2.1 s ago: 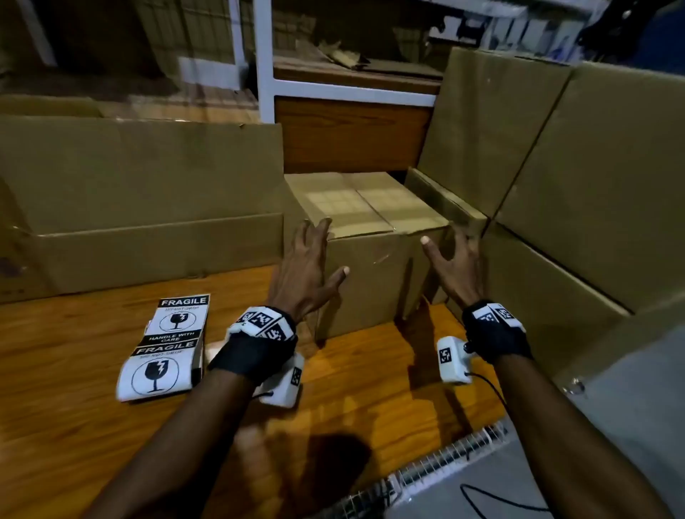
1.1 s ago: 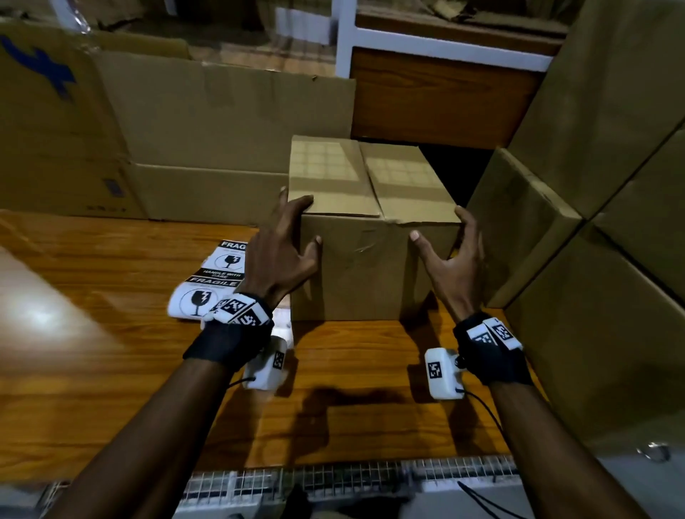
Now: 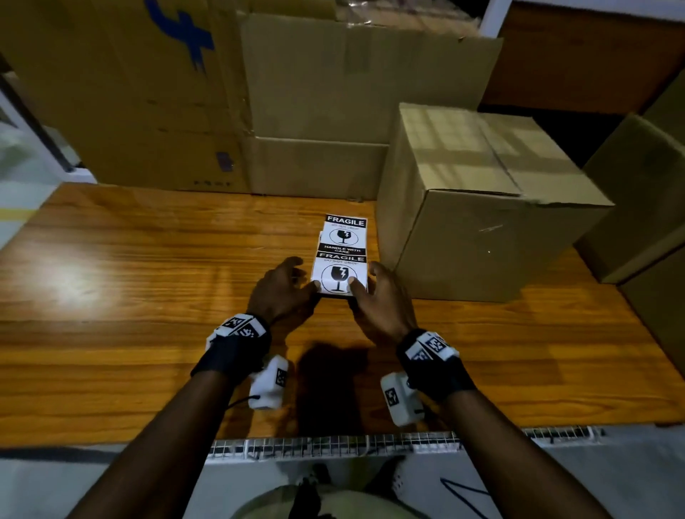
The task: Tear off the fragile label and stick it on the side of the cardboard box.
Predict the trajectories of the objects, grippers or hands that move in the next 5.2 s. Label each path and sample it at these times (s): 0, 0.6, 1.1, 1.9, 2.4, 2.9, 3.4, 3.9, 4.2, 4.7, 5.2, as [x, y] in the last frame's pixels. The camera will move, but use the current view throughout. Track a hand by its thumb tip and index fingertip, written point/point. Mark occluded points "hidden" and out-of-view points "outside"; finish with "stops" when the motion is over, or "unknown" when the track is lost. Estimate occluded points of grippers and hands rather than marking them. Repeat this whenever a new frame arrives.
strip of fragile labels: [340, 257] [311, 288] [301, 295] [305, 294] [300, 296] [299, 297] [316, 302] [316, 308] [312, 304] [300, 296] [300, 291]
single fragile label: [344, 234] [304, 261] [293, 244] [291, 256] [288, 257] [288, 256] [334, 269] [325, 280] [319, 279] [304, 271] [303, 267]
left hand: [320, 283]/[302, 260] [290, 322]/[287, 319] [265, 291]/[265, 286] [284, 275]/[285, 268] [287, 273]/[282, 267] [285, 276]/[282, 266] [277, 254]/[273, 268] [306, 242]/[307, 235] [298, 229]/[302, 230] [309, 224]/[310, 224] [310, 216]/[313, 217]
right hand: [352, 275]/[357, 266] [319, 307]/[337, 279] [313, 284]/[318, 264] [294, 271]/[294, 259] [294, 261]/[290, 258] [292, 264]/[291, 263] [303, 286]/[322, 269] [319, 303]/[318, 273] [332, 239]/[347, 222] [322, 218]/[320, 223] [328, 209]/[317, 214]

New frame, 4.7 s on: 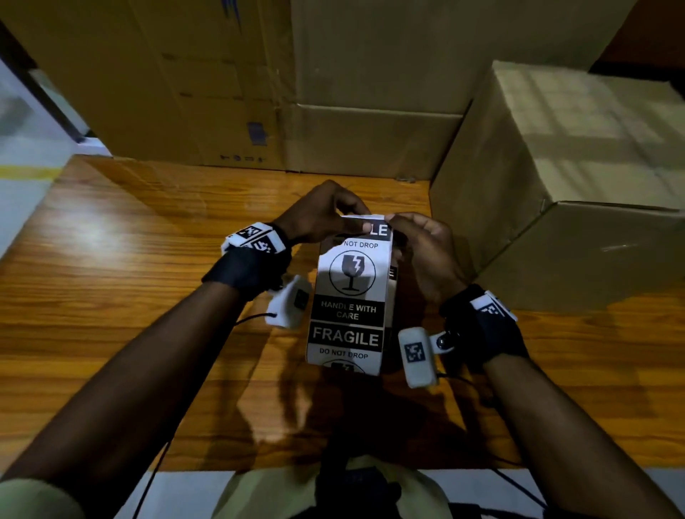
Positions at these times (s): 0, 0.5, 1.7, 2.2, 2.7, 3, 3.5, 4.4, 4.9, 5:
strip of fragile labels: [350, 302] [352, 299] [352, 305] [354, 310] [354, 315] [353, 314] [349, 312] [358, 311] [365, 295] [370, 291]
single fragile label: [352, 271] [353, 268] [356, 276] [356, 283] [358, 285] [355, 282] [351, 282] [366, 279] [400, 254] [414, 242]
left hand: [370, 225]/[368, 224] [372, 216]/[375, 216] [384, 229]/[382, 212] [390, 215]/[376, 240] [358, 235]/[357, 247] [356, 238]/[353, 248] [335, 206]/[326, 225] [366, 234]/[365, 237] [328, 231]/[328, 230] [332, 229]/[329, 227]
right hand: [386, 218]/[382, 224] [397, 210]/[383, 216] [394, 219]/[389, 230] [390, 227]/[386, 234] [394, 239]/[393, 244] [365, 245]/[370, 231] [375, 252]/[381, 245] [393, 264]/[395, 254] [454, 253]/[461, 242] [464, 247]/[477, 236]

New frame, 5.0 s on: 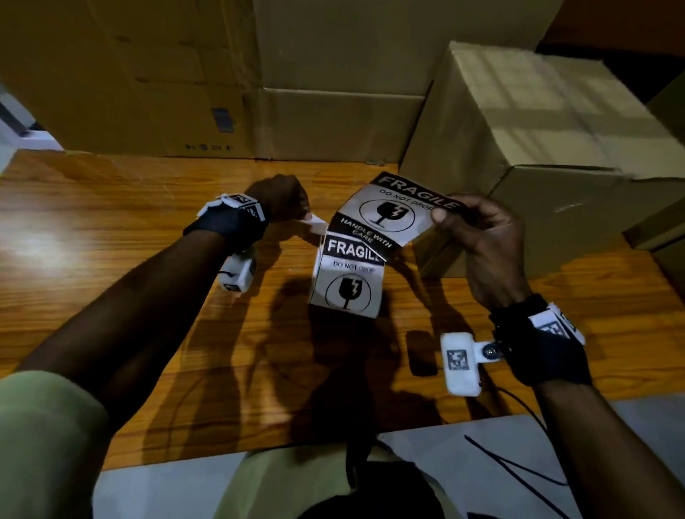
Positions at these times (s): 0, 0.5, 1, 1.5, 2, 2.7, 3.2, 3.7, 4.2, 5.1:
strip of fragile labels: [348, 272] [350, 294] [343, 294] [344, 294] [342, 290] [332, 278] stops
single fragile label: [387, 214] [371, 219] [368, 217] [370, 215] [374, 199] [484, 275] [589, 289] [609, 290] [630, 264] [617, 239]
left hand: [307, 214]/[304, 212] [340, 234]/[319, 261] [326, 282]/[325, 243] [336, 281]/[326, 237] [339, 291]/[322, 240] [375, 214]/[374, 188] [564, 297]/[550, 282] [570, 267]/[566, 269] [603, 246]/[597, 251] [597, 221]/[594, 223]
right hand: [433, 215]/[445, 204] [403, 205]/[413, 198] [397, 200]/[404, 192] [397, 196]/[408, 189] [404, 184]/[412, 176] [531, 263]/[544, 251] [630, 272]/[641, 256] [660, 271]/[658, 250] [679, 242]/[681, 234] [661, 215]/[661, 204]

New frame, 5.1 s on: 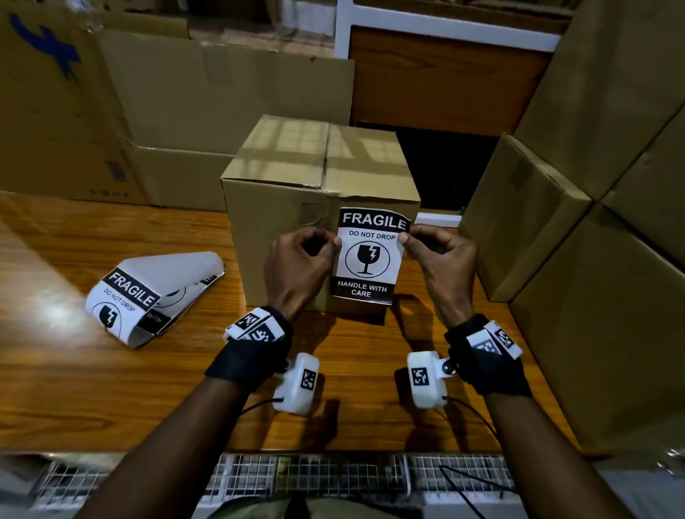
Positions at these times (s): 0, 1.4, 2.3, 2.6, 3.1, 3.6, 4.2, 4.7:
single fragile label: [368, 257] [372, 242] [374, 240] [376, 237] stops
left hand: [337, 236]/[337, 238] [348, 230]/[326, 237] [367, 229]/[329, 165] [352, 264]/[320, 190] [370, 230]/[334, 165] [357, 258]/[323, 183] [367, 213]/[337, 173] [369, 232]/[338, 173]
right hand: [405, 236]/[410, 228] [399, 228]/[408, 222] [407, 218]/[418, 208] [383, 265]/[405, 231] [382, 233]/[417, 167] [385, 272]/[414, 202] [399, 204]/[412, 172] [389, 228]/[403, 174]

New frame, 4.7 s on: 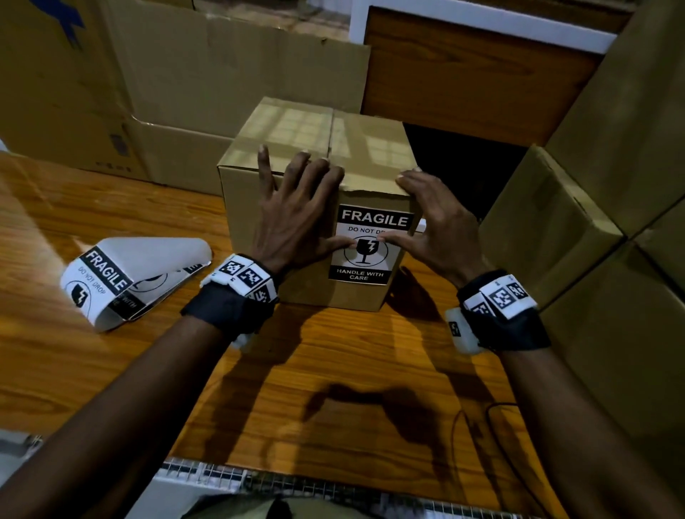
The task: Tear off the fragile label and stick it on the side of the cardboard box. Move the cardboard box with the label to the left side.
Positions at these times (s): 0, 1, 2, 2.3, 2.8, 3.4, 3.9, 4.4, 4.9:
cardboard box: [321, 203] [310, 203] [123, 145] outside outside outside outside outside outside
single fragile label: [368, 246] [351, 249] [116, 228] outside outside outside outside stops
left hand: [356, 242]/[330, 172] [309, 241]/[262, 162] outside outside outside outside outside outside outside/[131, 472]
right hand: [381, 239]/[403, 180] [377, 224]/[406, 171] [44, 155]/[104, 76] outside outside outside outside outside outside

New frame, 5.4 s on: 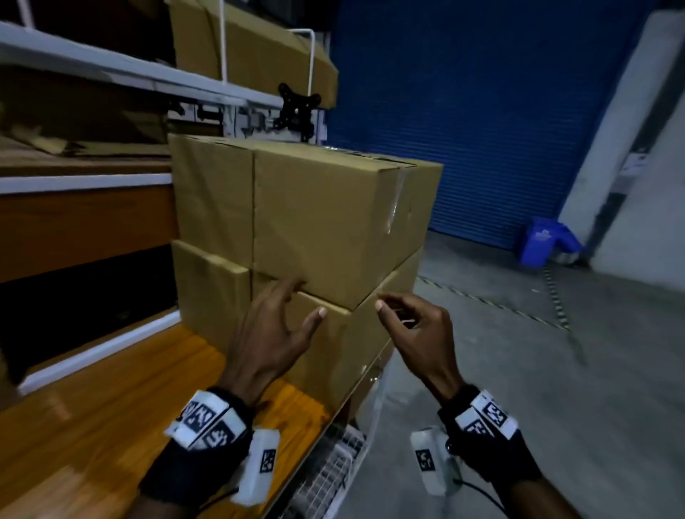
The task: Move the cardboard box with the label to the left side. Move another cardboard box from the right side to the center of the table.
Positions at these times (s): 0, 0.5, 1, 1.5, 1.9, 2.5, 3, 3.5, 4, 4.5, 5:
cardboard box: [330, 223] [330, 223] [325, 228] [329, 228] [212, 359] outside outside outside stops
left hand: [326, 311]/[307, 281] [396, 197]/[375, 163] [369, 192]/[354, 161] [386, 242]/[351, 185] [249, 458]/[114, 409] outside outside outside unknown
right hand: [381, 305]/[379, 297] [417, 194]/[420, 184] [399, 190]/[408, 156] [424, 217]/[437, 166] [336, 355]/[345, 264] [88, 471]/[103, 398] [22, 419]/[29, 356] [5, 446]/[27, 372] outside outside outside

